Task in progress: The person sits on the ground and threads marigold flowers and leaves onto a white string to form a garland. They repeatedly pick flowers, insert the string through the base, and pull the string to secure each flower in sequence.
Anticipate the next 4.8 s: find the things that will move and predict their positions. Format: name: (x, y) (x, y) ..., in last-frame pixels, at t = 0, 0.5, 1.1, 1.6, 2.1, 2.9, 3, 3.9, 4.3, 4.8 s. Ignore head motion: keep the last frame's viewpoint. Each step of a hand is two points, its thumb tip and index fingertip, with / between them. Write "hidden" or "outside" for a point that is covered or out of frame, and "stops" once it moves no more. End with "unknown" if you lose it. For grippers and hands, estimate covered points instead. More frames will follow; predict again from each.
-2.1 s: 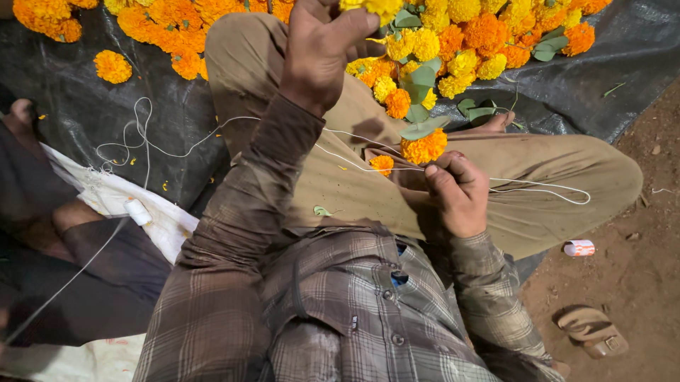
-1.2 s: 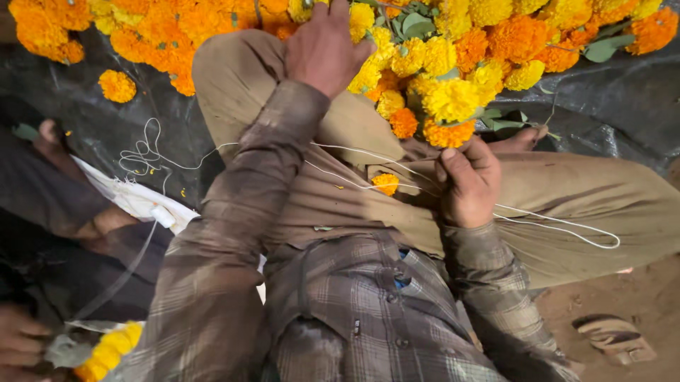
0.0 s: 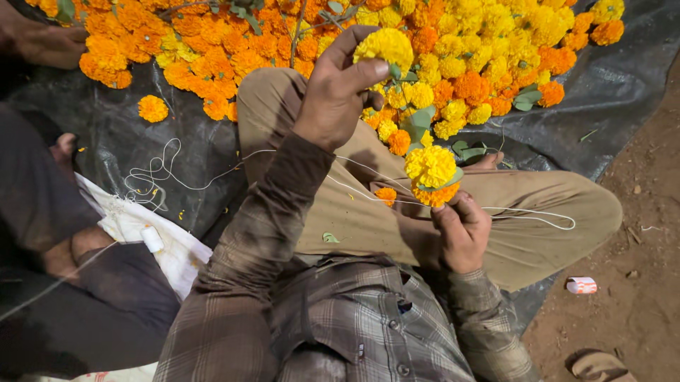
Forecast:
marigold garland section with leaf: (435, 185) (425, 180) (442, 134) (427, 148) (421, 168) (418, 153) (433, 145) (426, 158) (424, 163) (419, 156)
white string: (361, 166) (360, 164) (355, 159) (356, 161) (365, 168) (384, 172) (381, 170) (363, 162) (366, 164) (376, 167)
yellow marigold flower: (430, 166) (421, 162) (443, 125) (425, 140) (419, 160) (417, 147) (433, 141) (428, 161) (426, 168) (422, 162)
yellow marigold flower: (384, 51) (398, 81) (439, 105) (418, 119) (412, 137) (414, 127) (426, 120) (419, 139) (418, 146) (416, 141)
yellow marigold flower: hidden hidden (332, 57) (356, 60) (390, 49) (413, 99) (420, 97) (412, 115) (412, 122) (411, 115)
left hand: (380, 65)/(383, 34) (393, 105)/(395, 54) (330, 65)/(321, 47) (344, 65)/(340, 37) (377, 61)/(376, 38) (401, 113)/(400, 88) (387, 103)/(385, 78) (372, 65)/(374, 45) (385, 58)/(379, 41) (392, 71)/(380, 49)
right hand: (441, 206)/(436, 206) (431, 202)/(427, 204) (448, 159)/(445, 167) (434, 174)/(433, 179) (427, 197)/(424, 200) (427, 181)/(424, 189) (443, 176)/(440, 181) (440, 195)/(435, 187) (437, 203)/(435, 206) (428, 199)/(423, 199)

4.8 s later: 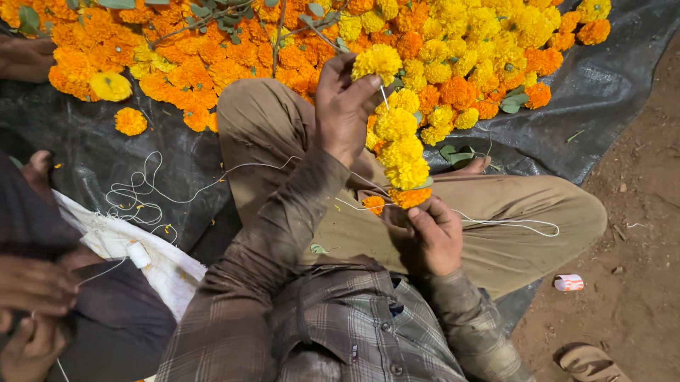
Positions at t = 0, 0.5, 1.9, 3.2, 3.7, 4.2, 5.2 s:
marigold garland section with leaf: (405, 167) (386, 148) (405, 174) hidden hidden (204, 183) (204, 173)
white string: (361, 178) (361, 178) (284, 159) hidden hidden (371, 161) (405, 201)
yellow marigold flower: (408, 172) (389, 162) (401, 181) hidden hidden hidden hidden
yellow marigold flower: (401, 151) (382, 137) (417, 167) hidden hidden hidden hidden
yellow marigold flower: (395, 125) (382, 111) (435, 151) hidden hidden (202, 188) hidden
yellow marigold flower: (377, 65) (371, 81) (438, 140) hidden hidden (204, 170) hidden
left hand: (374, 83)/(361, 59) (368, 101)/(369, 71) (433, 142)/(447, 117) unknown
right hand: (415, 210)/(410, 210) (395, 198)/(395, 208) (476, 120)/(468, 108) unknown

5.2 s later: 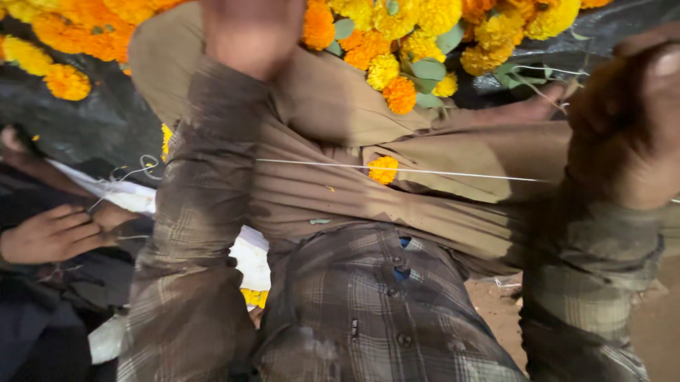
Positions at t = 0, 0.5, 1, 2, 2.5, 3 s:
white string: (425, 172) (426, 170) (410, 159) (255, 174) (389, 199) (386, 187)
long metal needle: hidden hidden hidden hidden (485, 162) (447, 114)
orange marigold flower: (317, 25) (319, 17) outside (457, 136) hidden hidden
right hand: (664, 77)/(623, 88) (647, 53)/(612, 68) (556, 57)/(541, 58) (478, 106)/(482, 123) (489, 198)/(473, 188) (464, 194)/(452, 186)

